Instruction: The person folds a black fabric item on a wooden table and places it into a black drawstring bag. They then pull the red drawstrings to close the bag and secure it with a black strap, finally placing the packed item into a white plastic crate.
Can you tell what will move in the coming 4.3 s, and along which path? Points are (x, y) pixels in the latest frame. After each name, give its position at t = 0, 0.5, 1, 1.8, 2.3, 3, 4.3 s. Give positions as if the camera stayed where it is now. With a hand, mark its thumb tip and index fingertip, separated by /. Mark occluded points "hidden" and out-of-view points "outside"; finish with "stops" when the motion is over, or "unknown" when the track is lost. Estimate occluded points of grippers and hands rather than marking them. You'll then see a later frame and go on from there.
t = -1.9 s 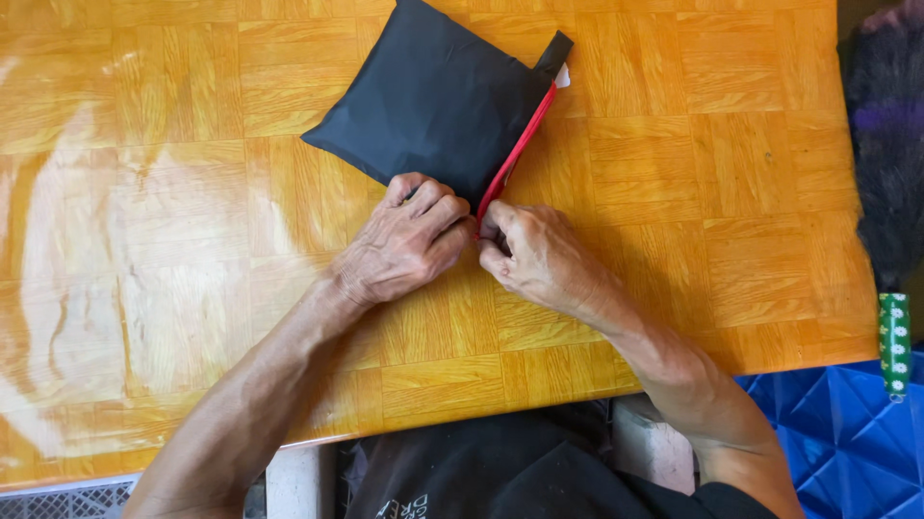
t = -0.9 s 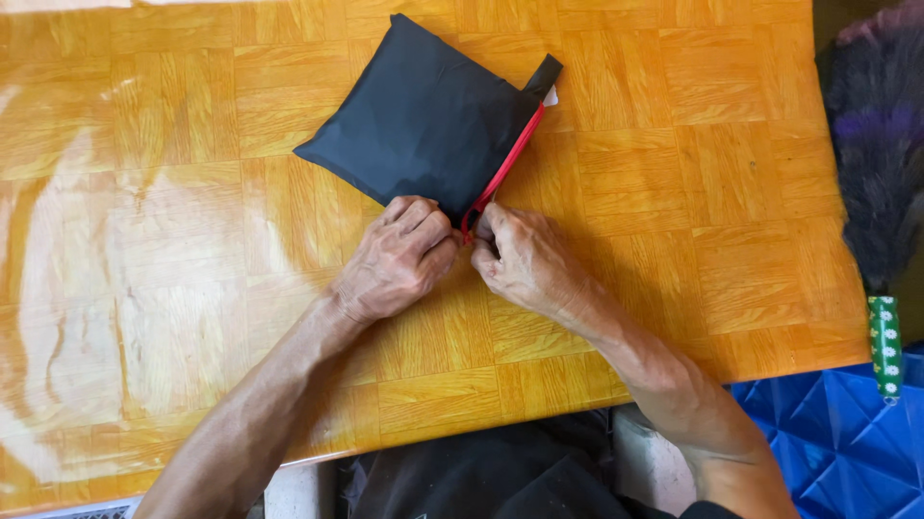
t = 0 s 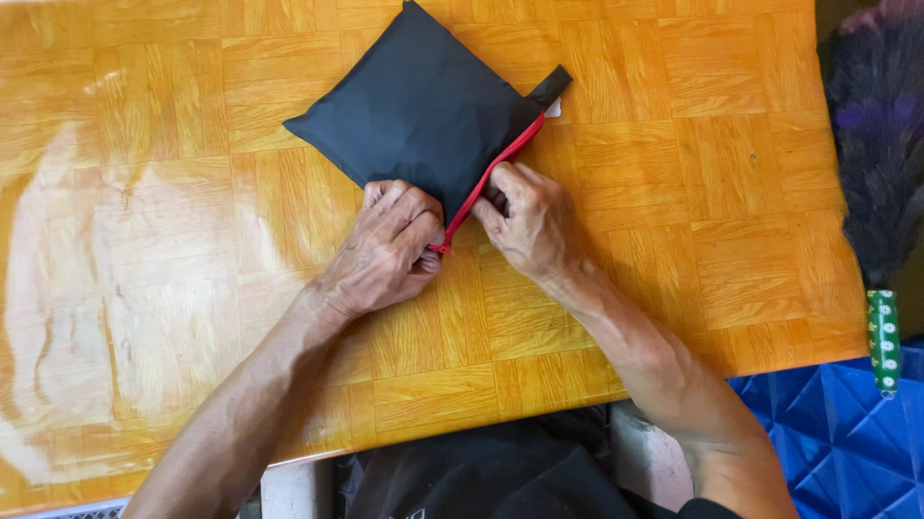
left hand: (427, 247)/(433, 253) (428, 247)/(430, 252) (431, 244)/(436, 255) (437, 240)/(439, 253) (435, 241)/(442, 253) (435, 238)/(446, 253) (445, 239)/(433, 257)
right hand: (473, 205)/(491, 206) (479, 205)/(480, 214) (497, 199)/(488, 200) (504, 211)/(488, 213) (503, 218)/(482, 211) (501, 210)/(491, 212) (467, 238)/(475, 244)

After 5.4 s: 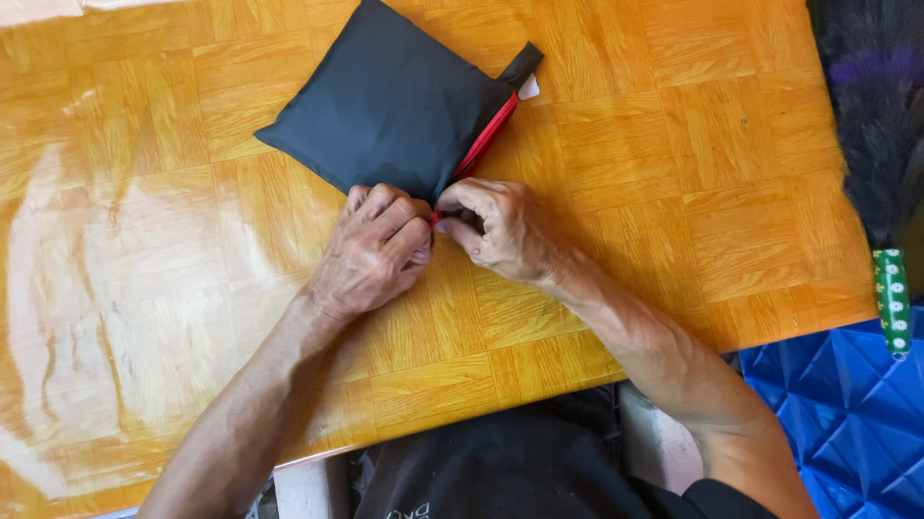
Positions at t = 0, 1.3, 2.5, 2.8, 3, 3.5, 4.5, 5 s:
black fabric pouch with red zipper: (387, 111) (383, 120) (390, 130) (395, 127) (395, 128) (396, 134) (395, 145) (387, 185)
left hand: (430, 237)/(420, 253) (431, 242)/(419, 260) (437, 245)/(436, 256) (440, 251)/(442, 258) (438, 249)/(442, 256) (438, 254)/(439, 261) (440, 263)/(444, 270) (486, 300)/(455, 290)
right hand: (439, 230)/(440, 218) (449, 232)/(444, 229) (472, 223)/(456, 207) (472, 224)/(455, 215) (479, 225)/(453, 219) (485, 215)/(465, 214) (487, 207)/(475, 202) (478, 221)/(469, 225)

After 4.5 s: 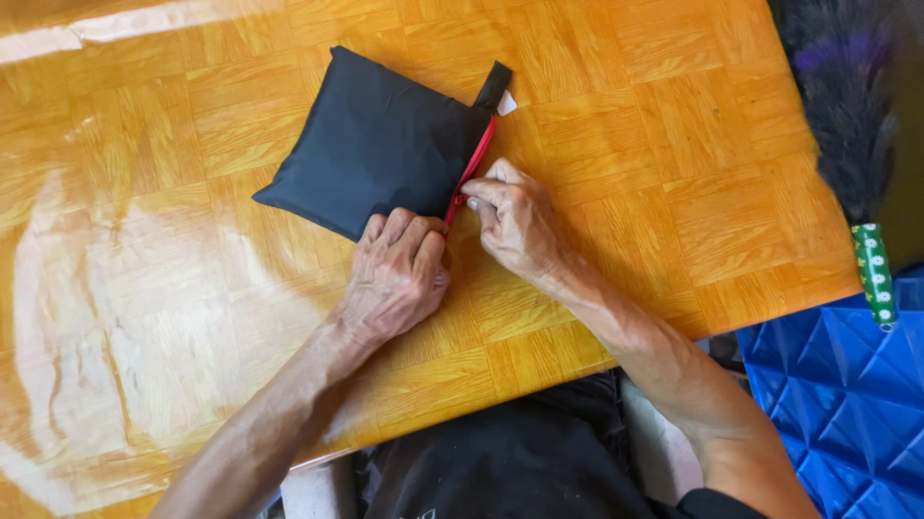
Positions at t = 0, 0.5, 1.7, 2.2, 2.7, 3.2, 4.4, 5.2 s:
black fabric pouch with red zipper: (381, 150) (374, 187) (365, 194) (358, 188) (356, 189) (356, 190) (356, 193) (401, 203)
left hand: (430, 259)/(434, 266) (475, 290)/(445, 283) (458, 250)/(458, 150) (444, 240)/(469, 166) (441, 241)/(467, 166) (440, 244)/(466, 168) (432, 251)/(469, 181) (442, 229)/(408, 145)
right hand: (474, 205)/(462, 201) (466, 219)/(457, 223) (459, 222)/(461, 233) (472, 211)/(475, 221) (473, 205)/(476, 211) (481, 195)/(480, 200) (505, 173)/(506, 183) (461, 179)/(481, 147)

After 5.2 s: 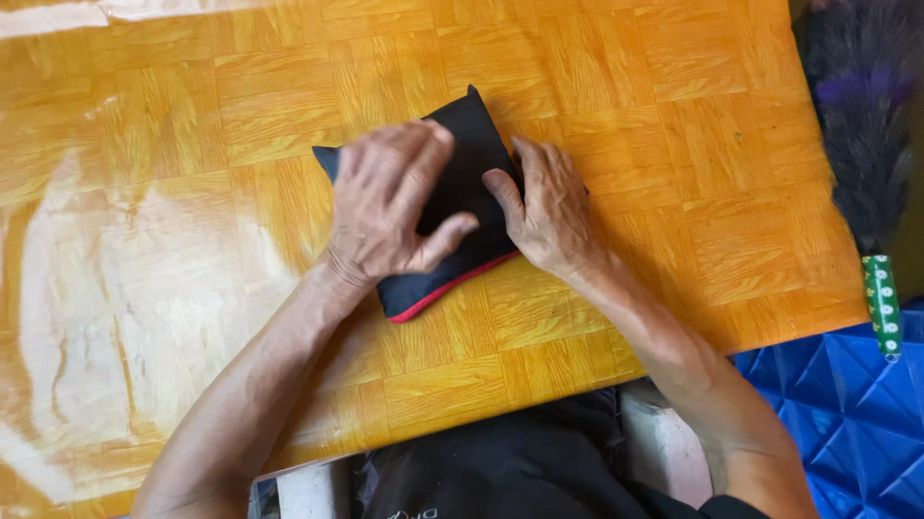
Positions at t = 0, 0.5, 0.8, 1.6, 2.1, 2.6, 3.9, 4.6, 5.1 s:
black fabric pouch with red zipper: (433, 205) (428, 187) (442, 193) (452, 200) (449, 202) (450, 205) (451, 188) (424, 200) (336, 276)
left hand: (477, 234)/(450, 147) (423, 156)/(325, 59) (420, 155)/(338, 84) (401, 159)/(403, 133) (407, 122)/(394, 150) (368, 127)/(383, 157) (410, 136)/(407, 141) (371, 200)/(361, 136) (241, 302)/(225, 219)
right hand: (492, 184)/(513, 153) (497, 110)/(458, 137) (511, 109)/(517, 155) (533, 94)/(473, 124) (501, 114)/(481, 147) (455, 181)/(454, 155) (503, 111)/(481, 139) (484, 190)/(467, 147) (398, 278)/(389, 193)

